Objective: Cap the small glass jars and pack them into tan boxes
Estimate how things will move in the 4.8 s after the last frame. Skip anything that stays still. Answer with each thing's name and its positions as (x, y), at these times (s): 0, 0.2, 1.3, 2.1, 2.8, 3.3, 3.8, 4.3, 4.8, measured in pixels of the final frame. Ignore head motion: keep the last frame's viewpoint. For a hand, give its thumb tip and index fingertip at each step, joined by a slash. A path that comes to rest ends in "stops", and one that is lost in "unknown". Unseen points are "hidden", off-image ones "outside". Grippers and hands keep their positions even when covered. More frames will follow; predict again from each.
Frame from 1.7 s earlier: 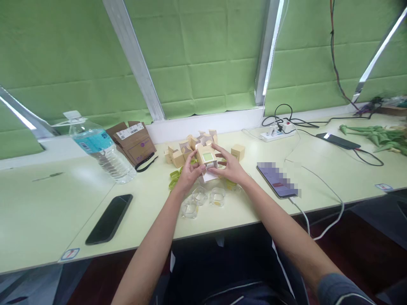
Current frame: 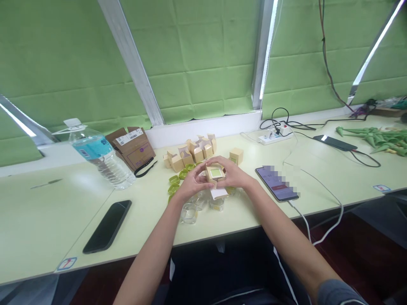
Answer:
small tan box with green label: (216, 175) (216, 175) (213, 175) (209, 173) (205, 167) stops
left hand: (214, 186)/(211, 161) (215, 186)/(212, 162) (208, 174)/(210, 165) (209, 174)/(205, 163) (205, 169)/(200, 160) (200, 166)/(201, 160) (203, 168)/(201, 161) stops
right hand: (213, 186)/(207, 166) (215, 187)/(207, 166) (207, 174)/(204, 163) (209, 171)/(205, 161) (209, 177)/(209, 167) (211, 169)/(210, 165) (212, 169)/(211, 167) (211, 169)/(211, 164) (210, 172)/(207, 160)

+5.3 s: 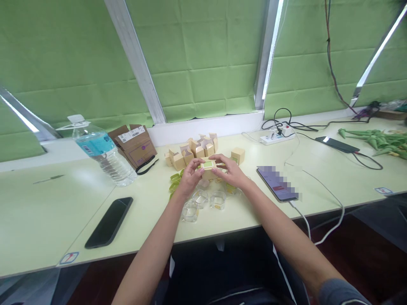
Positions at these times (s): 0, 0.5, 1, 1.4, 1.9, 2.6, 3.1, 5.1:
small tan box with green label: (209, 168) (209, 168) (208, 168) (205, 165) (212, 166) (234, 158) (247, 154) (240, 157)
left hand: (205, 168)/(204, 164) (205, 168)/(204, 164) (208, 171)/(203, 163) (208, 171)/(200, 154) (214, 178)/(207, 156) (200, 166)/(202, 160) (199, 168)/(203, 166) (201, 172)/(207, 173)

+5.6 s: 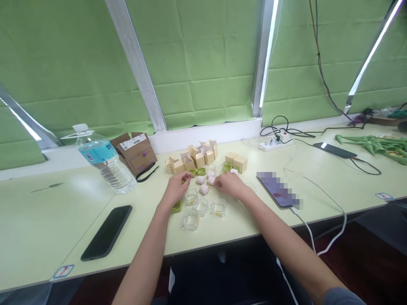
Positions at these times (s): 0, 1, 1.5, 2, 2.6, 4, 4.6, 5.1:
green square lid: (175, 195) (177, 194) (183, 186) (189, 178) (203, 175) (208, 179) (209, 180) (209, 182)
left hand: (190, 178)/(193, 178) (180, 188)/(178, 190) (190, 165)/(188, 169) (200, 173)/(195, 174) (208, 180)/(205, 169) (212, 188)/(211, 174) (214, 188)/(213, 174) (215, 189)/(213, 175)
right hand: (222, 187)/(218, 188) (216, 184)/(215, 185) (215, 180)/(215, 181) (214, 179)/(213, 178) (213, 178)/(211, 174) (213, 181)/(211, 180) (213, 180)/(212, 182) (213, 182)/(211, 184)

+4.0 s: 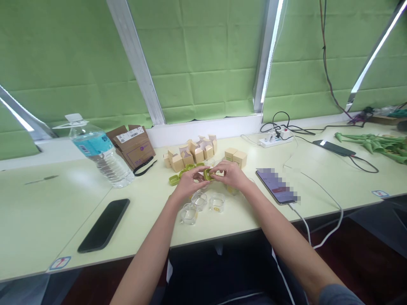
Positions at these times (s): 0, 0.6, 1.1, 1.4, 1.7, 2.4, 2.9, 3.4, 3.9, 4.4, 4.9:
right hand: (212, 176)/(210, 175) (212, 176)/(211, 177) (211, 177)/(210, 179) (210, 177)/(208, 177) (211, 177)/(209, 173) (213, 170)/(213, 167) (210, 174)/(208, 170) (211, 174)/(210, 169) (211, 174)/(215, 177) (212, 174)/(220, 179) (212, 175)/(218, 181)

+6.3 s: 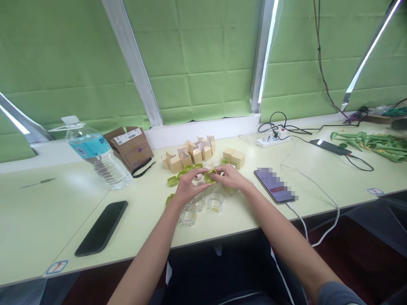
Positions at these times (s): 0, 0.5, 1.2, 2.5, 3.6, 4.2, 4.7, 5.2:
green square lid: (209, 176) (209, 176) (203, 171) (201, 170) (202, 175) (203, 175) (202, 175) (200, 173)
left hand: (212, 183)/(209, 172) (212, 183)/(210, 171) (205, 177)/(203, 164) (204, 177)/(202, 165) (208, 181)/(205, 169) stops
right hand: (211, 176)/(218, 181) (211, 175)/(219, 181) (215, 167)/(217, 174) (214, 176)/(211, 171) (210, 174)/(210, 169) (209, 176)/(208, 170) (208, 178)/(207, 169) (207, 177)/(204, 169)

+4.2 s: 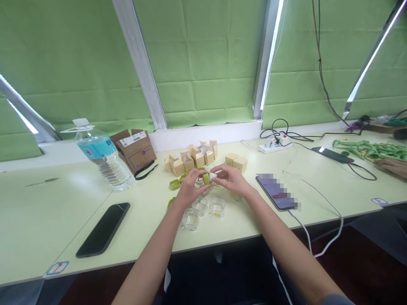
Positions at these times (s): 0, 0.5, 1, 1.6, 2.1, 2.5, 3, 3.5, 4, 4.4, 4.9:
left hand: (211, 184)/(208, 173) (211, 185)/(207, 173) (209, 184)/(206, 172) (210, 181)/(208, 171) (207, 176)/(207, 171) (206, 177)/(205, 174) (206, 176)/(205, 175) (206, 176)/(207, 175) (207, 175)/(207, 174) (205, 174)/(206, 173) (213, 183)/(209, 170)

